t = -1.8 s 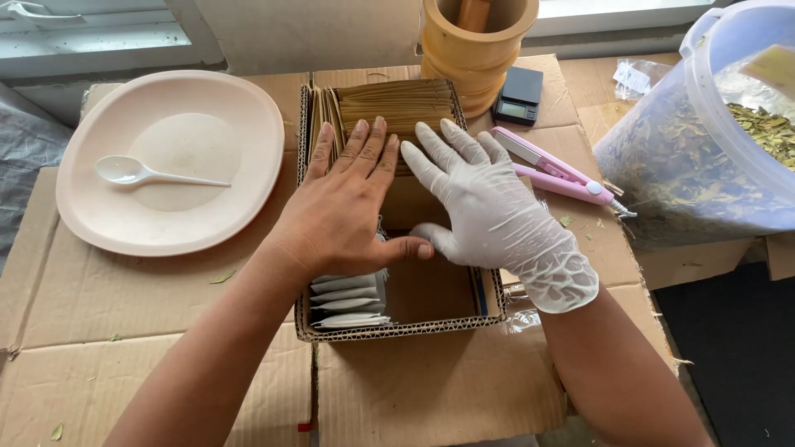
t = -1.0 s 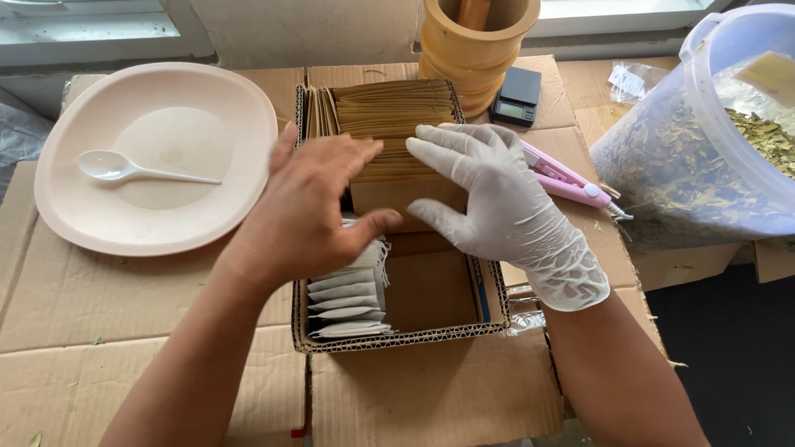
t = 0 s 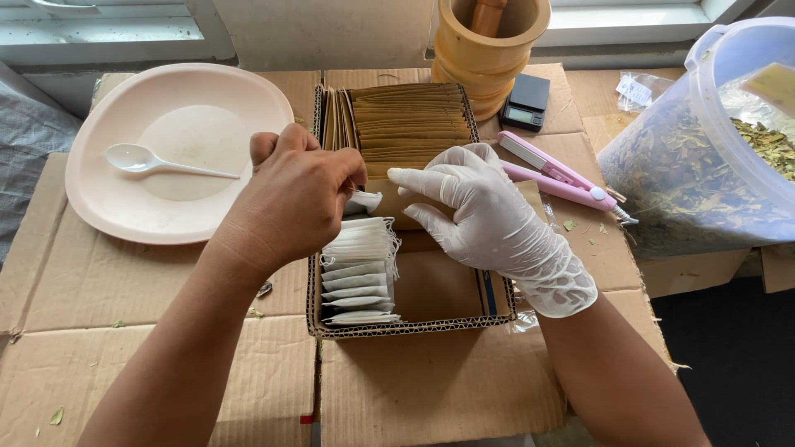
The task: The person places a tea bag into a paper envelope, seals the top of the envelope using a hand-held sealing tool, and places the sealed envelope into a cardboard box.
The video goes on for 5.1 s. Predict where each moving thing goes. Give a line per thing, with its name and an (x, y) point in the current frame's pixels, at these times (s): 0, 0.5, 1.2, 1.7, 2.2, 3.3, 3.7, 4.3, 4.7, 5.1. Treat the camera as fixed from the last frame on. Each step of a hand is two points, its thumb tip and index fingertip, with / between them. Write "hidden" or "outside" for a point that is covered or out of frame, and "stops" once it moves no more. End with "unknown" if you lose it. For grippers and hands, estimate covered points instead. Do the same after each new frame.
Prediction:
white tea bag: (361, 201) (364, 194) (390, 193) (414, 210) stops
left hand: (332, 188)/(356, 195) (327, 183)/(351, 186) (365, 174)/(373, 173) (400, 193)/(405, 179) (406, 193)/(407, 177) (410, 206)/(408, 162) (391, 200)/(381, 198) (422, 227)/(417, 163) (431, 236)/(417, 156) (433, 243)/(414, 157)
right hand: (410, 209)/(391, 175) (392, 218)/(368, 162) (454, 199)/(419, 118) (448, 220)/(435, 125) (434, 205)/(431, 122) (428, 211)/(427, 130) (436, 207)/(428, 147) (437, 206)/(428, 144) (431, 209)/(424, 147) (430, 209)/(424, 148)

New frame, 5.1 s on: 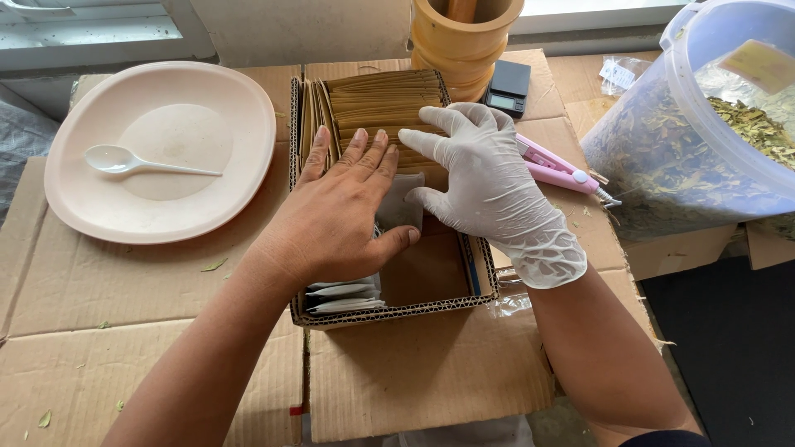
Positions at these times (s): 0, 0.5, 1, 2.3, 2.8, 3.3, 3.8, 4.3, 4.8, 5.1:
white tea bag: (400, 202) (400, 202) (400, 202) (400, 202) (400, 202) (400, 202) (399, 192) (396, 184) stops
pink hand-held heat sealer: (550, 166) (550, 166) (550, 166) (541, 145) (484, 122) (442, 143) (434, 158) (432, 159) (426, 163) (426, 157)
left hand: (416, 230)/(395, 145) (418, 233)/(392, 146) (421, 227)/(397, 138) (512, 156)/(508, 151) (394, 182)/(384, 153) (380, 187)/(362, 188) (373, 177)/(361, 174) (378, 182)/(367, 180) (383, 182)/(374, 179) (375, 176)/(363, 177)
right hand: (413, 197)/(405, 136) (413, 198)/(405, 136) (413, 192)/(409, 130) (546, 166)/(543, 148) (476, 161)/(484, 88) (443, 164)/(439, 116) (440, 177)/(433, 130) (439, 175)/(431, 137) (430, 175)/(424, 138) (432, 167)/(424, 137)

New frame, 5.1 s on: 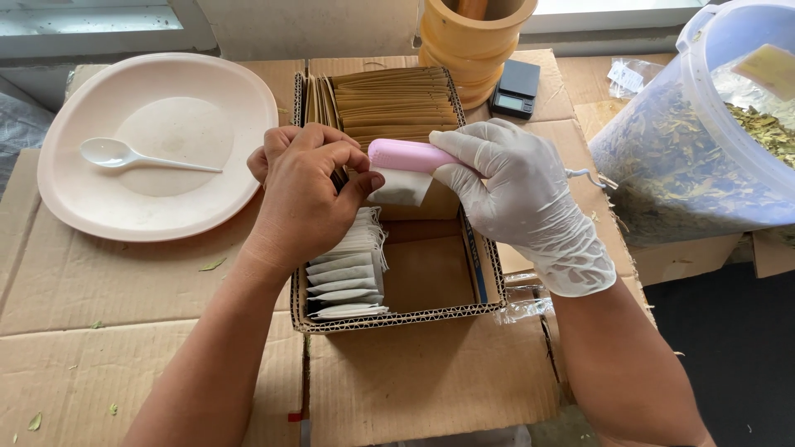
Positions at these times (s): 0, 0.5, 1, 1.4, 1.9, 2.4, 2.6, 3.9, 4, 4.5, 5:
left hand: (380, 177)/(368, 177) (390, 176)/(365, 178) (390, 177)/(366, 177) (392, 178)/(372, 169) (390, 179)/(380, 137) (390, 178)/(379, 145) (390, 178)/(380, 152) (381, 176)/(382, 167) (382, 175)/(381, 169) (397, 192)/(374, 169) (400, 194)/(374, 168)
right hand: (440, 168)/(433, 137) (435, 170)/(431, 135) (435, 173)/(431, 139) (435, 172)/(432, 137) (433, 173)/(432, 137) stops

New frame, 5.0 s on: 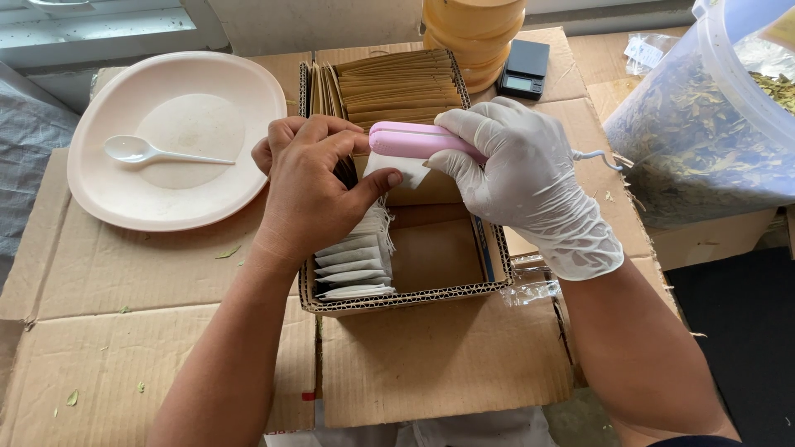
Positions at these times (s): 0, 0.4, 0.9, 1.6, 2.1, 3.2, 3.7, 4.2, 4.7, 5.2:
white tea bag: (399, 170) (403, 174) (399, 162) (400, 163) (394, 162) (397, 162) (397, 163) (398, 161) (398, 171) (417, 182)
left hand: (402, 175)/(377, 152) (394, 161)/(382, 146) (399, 170)/(380, 155) (398, 174)/(377, 161) (398, 173)/(367, 173) (397, 172)/(374, 162) (399, 173)/(374, 158) (401, 178)/(375, 118) (376, 146)/(380, 121) (394, 175)/(380, 128)
right hand: (431, 158)/(441, 124) (428, 161)/(436, 122) (436, 150)/(445, 120) (437, 149)/(448, 127) (434, 143)/(445, 126) (433, 145)/(451, 134) (436, 144)/(454, 138) (435, 148)/(452, 137) (424, 155)/(443, 135) (436, 159)/(465, 146)

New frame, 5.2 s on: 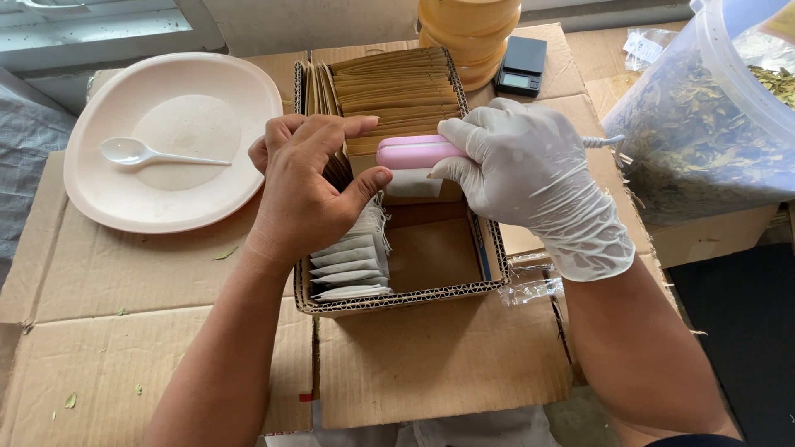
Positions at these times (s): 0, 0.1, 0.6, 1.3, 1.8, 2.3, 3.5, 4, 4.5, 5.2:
pink hand-held heat sealer: (441, 150) (442, 152) (447, 139) (496, 124) (563, 95) (563, 106) (534, 121) (548, 119) stops
brown paper envelope: (518, 237) (518, 237) (518, 237) (518, 237) (518, 237) (518, 237) (518, 237) (518, 237) (508, 213) (512, 194)
left hand: (390, 174)/(376, 128) (392, 175)/(378, 130) (396, 180)/(382, 129) (448, 157)/(444, 92) (507, 123)/(515, 62) (521, 119)/(503, 107) (498, 127)/(483, 125) (508, 177)/(498, 145) (504, 192)/(498, 144) (508, 158)/(509, 134)
right hand: (432, 158)/(461, 145) (434, 164)/(452, 136) (442, 166)/(448, 107) (469, 158)/(476, 80) (563, 125)/(550, 68) (573, 132)/(544, 89) (531, 127)/(498, 95) (539, 162)/(536, 149) (536, 178)/(542, 167) (534, 173)/(536, 152)

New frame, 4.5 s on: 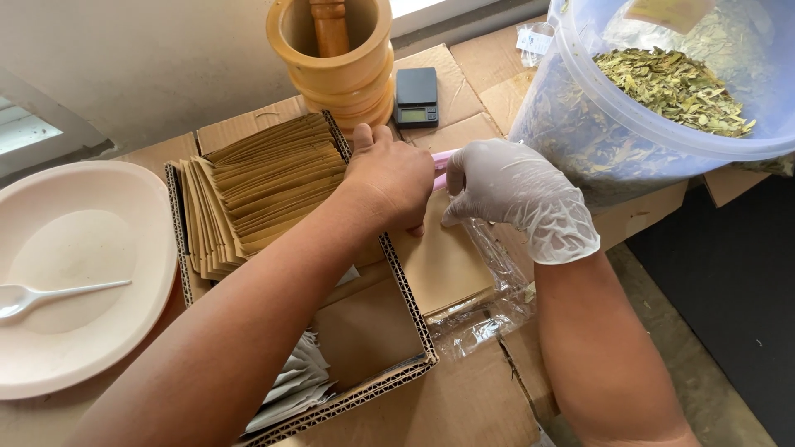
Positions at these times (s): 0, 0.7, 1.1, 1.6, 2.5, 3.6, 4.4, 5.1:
brown paper envelope: (440, 251) (437, 234) (439, 201) (401, 137) (264, 228) (264, 250) (241, 252) (241, 243)
left hand: (426, 237)/(408, 188) (418, 207)/(413, 181) (425, 169)/(421, 165) (353, 129)/(342, 136) (315, 286)/(194, 177) (302, 281)/(230, 218) (283, 280)/(187, 218) (292, 268)/(162, 196)
right hand: (451, 220)/(456, 205) (445, 220)/(444, 193) (445, 192)/(443, 170) (452, 162)/(436, 134) (279, 228)/(306, 243) (270, 268)/(238, 222) (254, 271)/(222, 229) (253, 261)/(235, 217)

